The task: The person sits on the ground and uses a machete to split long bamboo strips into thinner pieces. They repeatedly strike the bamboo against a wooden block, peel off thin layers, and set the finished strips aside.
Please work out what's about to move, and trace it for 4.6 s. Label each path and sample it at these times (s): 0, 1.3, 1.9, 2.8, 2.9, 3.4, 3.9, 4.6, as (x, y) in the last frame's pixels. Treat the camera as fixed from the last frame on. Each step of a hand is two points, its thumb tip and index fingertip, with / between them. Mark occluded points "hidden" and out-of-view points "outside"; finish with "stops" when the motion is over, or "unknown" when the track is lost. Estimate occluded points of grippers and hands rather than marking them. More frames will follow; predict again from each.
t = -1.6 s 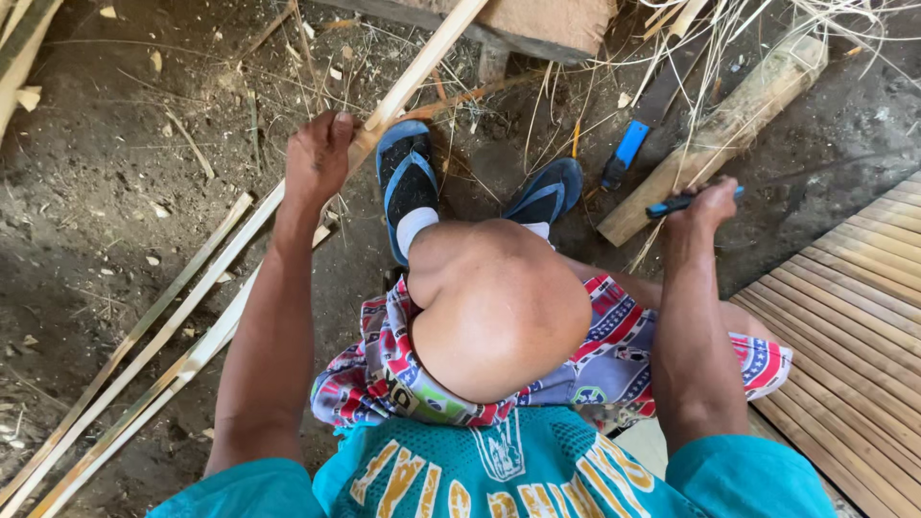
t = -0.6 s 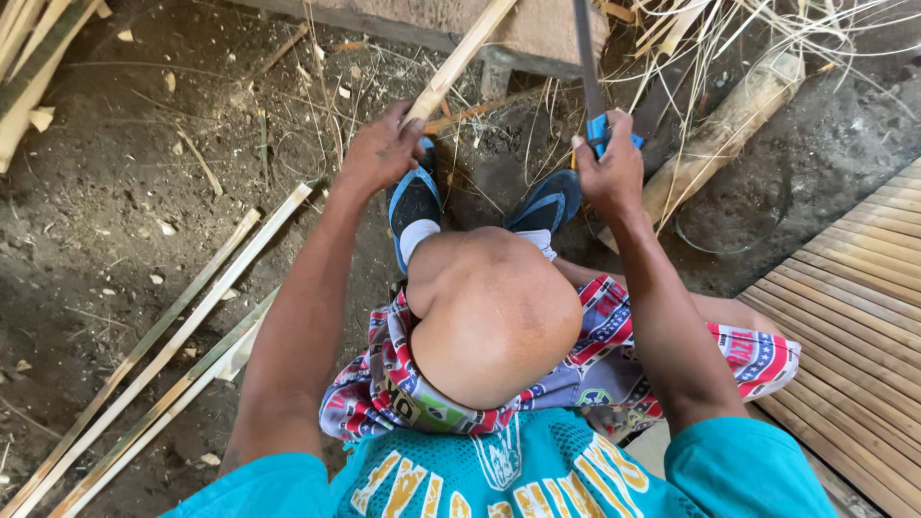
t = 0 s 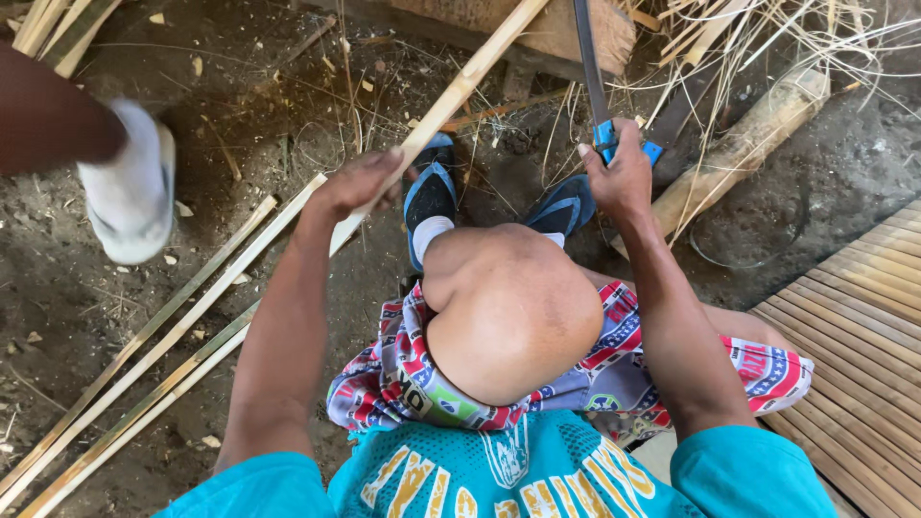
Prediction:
machete with blue handle: (591, 72) (515, 76) (484, 109) (637, 14) (623, 1) (559, 30) (579, 18) outside
long pale bamboo strip: (410, 148) (452, 142) (427, 161) (391, 173) (386, 175) (367, 188) (349, 189) (366, 190)
left hand: (397, 147)/(410, 183) (478, 106)/(477, 111) (444, 140)/(444, 160) (413, 153)/(407, 179) (417, 152)/(409, 173) (390, 157)/(381, 190) (374, 172)/(369, 197) (393, 157)/(388, 164)
right hand: (583, 148)/(612, 129) (551, 152)/(573, 127) (541, 164)/(570, 153) (653, 78)/(674, 83) (639, 87)/(669, 95) (591, 115)/(618, 116) (606, 111)/(631, 94) (664, 66)/(698, 68)

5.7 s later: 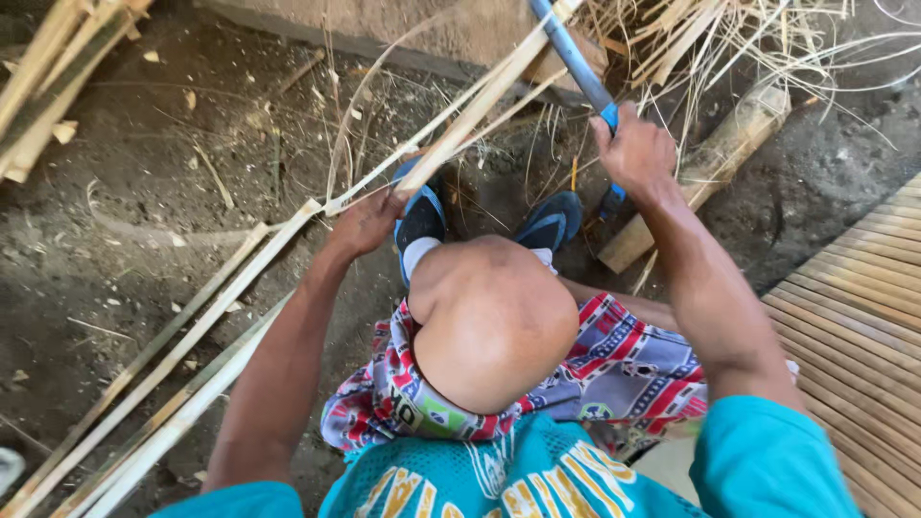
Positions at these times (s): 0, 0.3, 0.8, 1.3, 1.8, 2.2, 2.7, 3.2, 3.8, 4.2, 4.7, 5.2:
machete with blue handle: (573, 60) (577, 49) (596, 37) (485, 86) (478, 146) (584, 54) (506, 84) (586, 67) (483, 149) (586, 72) (576, 78) (562, 80)
long pale bamboo strip: (371, 220) (367, 222) (339, 242) (367, 220) (364, 216) (339, 244) (392, 189) (380, 211) (380, 223) (352, 242) (401, 203) (369, 227)
left hand: (401, 194)/(392, 212) (393, 196)/(390, 216) (370, 210)/(361, 238) (432, 148)/(423, 161) (397, 183)/(392, 209) (368, 218)/(368, 236) (452, 125)/(449, 155) (434, 156)/(432, 179) (415, 194)/(410, 198) (375, 217)/(374, 235) (454, 142)/(449, 167) (406, 193)/(400, 216)
right hand: (587, 114)/(613, 117) (593, 101)/(624, 99) (609, 105)/(640, 101) (534, 159)/(560, 153) (519, 196)/(546, 182) (591, 121)/(619, 119) (549, 153)/(573, 148) (595, 125)/(617, 128) (555, 159)/(581, 153) (592, 123)/(619, 121) (581, 115)/(603, 123) (585, 129)/(609, 129)

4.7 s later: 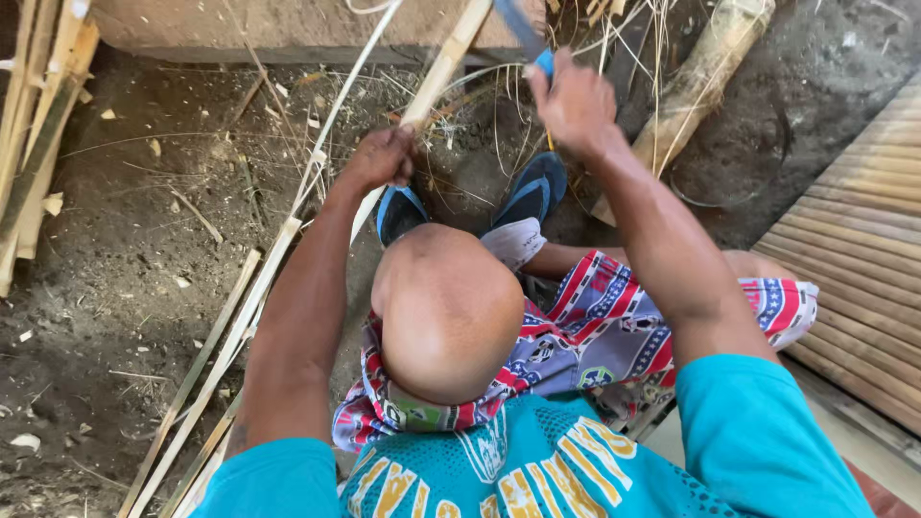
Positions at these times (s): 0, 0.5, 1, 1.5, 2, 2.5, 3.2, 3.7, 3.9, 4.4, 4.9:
machete with blue handle: (518, 26) (505, 31) (514, 6) (511, 16) (472, 44) (460, 34) (466, 3) (448, 58) outside (468, 34) (463, 35)
long pale bamboo strip: (367, 194) (336, 224) (334, 213) (331, 246) (346, 213) (334, 222) (346, 204) (311, 234) (286, 261) (327, 173) (327, 173)
flat forked bamboo sliver: hidden hidden hidden hidden hidden hidden hidden hidden (418, 75) (362, 85) (348, 60)
left hand: (408, 122)/(411, 148) (371, 183)/(374, 207) (386, 169)/(390, 176) (356, 218)/(365, 238) (401, 146)/(405, 170) (370, 175)/(377, 200) (403, 119)/(410, 142) (360, 183)/(364, 203) (327, 219)/(332, 231) (288, 120)/(279, 107) (309, 73)/(321, 77)
right hand: (530, 66)/(558, 69) (538, 80)/(567, 74) (541, 60)/(577, 57) (547, 72)/(578, 68) (514, 109)/(549, 114) (501, 96)/(534, 86) (501, 73)/(524, 55) (513, 92)/(542, 80) (626, 12)/(637, 28) (496, 117)/(517, 123) (487, 122)/(509, 130)

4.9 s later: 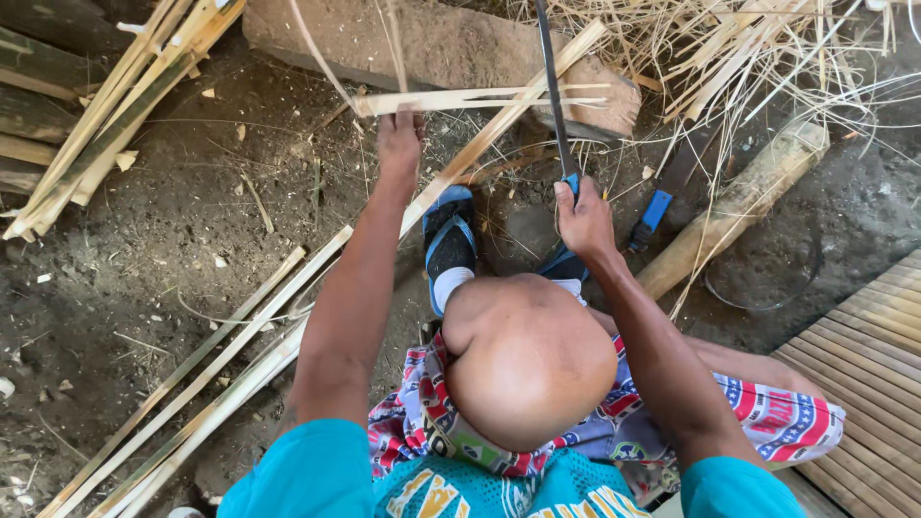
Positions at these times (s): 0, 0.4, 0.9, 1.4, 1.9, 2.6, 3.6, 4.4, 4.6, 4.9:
machete with blue handle: (555, 104) (639, 161) (656, 109) (625, 126) (633, 99) (684, 79) (581, 101) (609, 140) (599, 142) (618, 179)
long pale bamboo strip: (367, 259) (367, 259) (367, 259) (367, 259) (367, 259) (367, 259) (367, 259) (356, 240) (345, 266) (356, 325)
long thin bamboo shaving: (383, 175) (383, 175) (383, 175) (403, 65) outside outside hidden hidden hidden hidden
flat forked bamboo sliver: (439, 101) (433, 120) (572, 97) (638, 36) (714, 81) stops
left hand: (406, 106)/(413, 111) outside (557, 110)/(543, 119) (612, 46)/(609, 51) (455, 28)/outside outside (523, 62)/(517, 58) (385, 222)/(369, 229) (478, 277)/(486, 266) (530, 284)/(534, 261)
right hand: (559, 184)/(576, 196) (619, 185)/(624, 182) (629, 202)/(622, 185) (608, 202)/(596, 218) (615, 182)/(603, 193) (661, 155)/(644, 163) (578, 190)/(571, 199) (559, 223)/(575, 215) (536, 236)/(557, 218) (537, 263)/(543, 252)

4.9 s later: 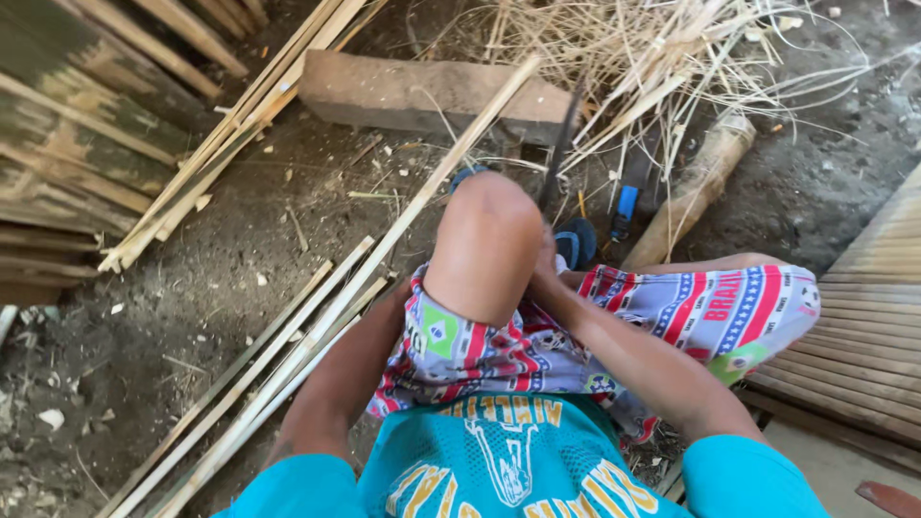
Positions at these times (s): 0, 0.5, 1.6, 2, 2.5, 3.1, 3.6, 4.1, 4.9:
machete with blue handle: (557, 158) (565, 110) (519, 126) (516, 116) (469, 159) (567, 100) (494, 144) (552, 109) (500, 134)
long pale bamboo strip: (360, 278) (367, 268) (382, 258) (382, 254) (407, 226) (389, 243) (400, 227) (396, 236) (396, 229)
left hand: (501, 241)/(502, 222) (386, 264)/(392, 264) (404, 230)/(403, 223) (408, 224)/(402, 222) (433, 189)/(430, 189) (415, 221)/(409, 223) (427, 198)/(429, 209) (429, 211)/(418, 199) (429, 193)/(424, 204)
right hand: (506, 231)/(513, 228) (538, 177)/(545, 176) (523, 187)/(534, 179) (541, 172)/(557, 163) (509, 195)/(531, 186) (584, 144)/(603, 152) (533, 177)/(556, 169) (570, 149)/(587, 153) (533, 182)/(555, 180)

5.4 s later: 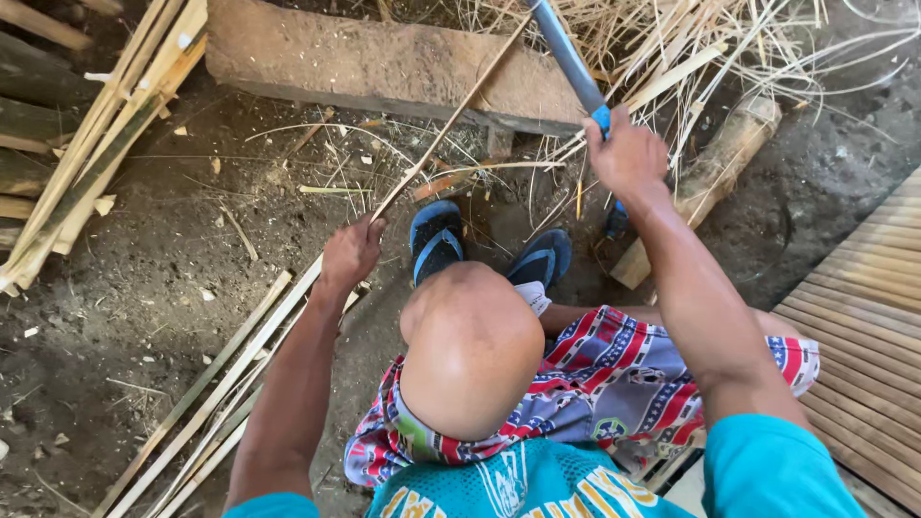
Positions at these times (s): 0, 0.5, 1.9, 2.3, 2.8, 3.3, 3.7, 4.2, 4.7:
machete with blue handle: (571, 65) (621, 42) (505, 82) (508, 104) (530, 100) (631, 65) (583, 77) (455, 172) (468, 158)
long pale bamboo strip: (350, 252) (337, 264) (217, 271) outside (238, 42) (478, 86) (444, 160) (416, 200) (395, 215)
left hand: (381, 221)/(376, 225) (364, 237)/(360, 237) (356, 146)/(336, 146) (328, 96)/(322, 98) (340, 196)/(335, 184) (428, 195)/(408, 189) (439, 185)/(435, 172) (418, 205)/(417, 215) (398, 225)/(395, 229)
right hand: (580, 122)/(606, 125) (612, 103)/(631, 114) (537, 153)/(560, 143) (526, 168)/(540, 156) (544, 170)/(546, 183) (590, 142)/(586, 156) (586, 162)/(600, 159) (512, 220)/(540, 203) (532, 204)/(560, 190)

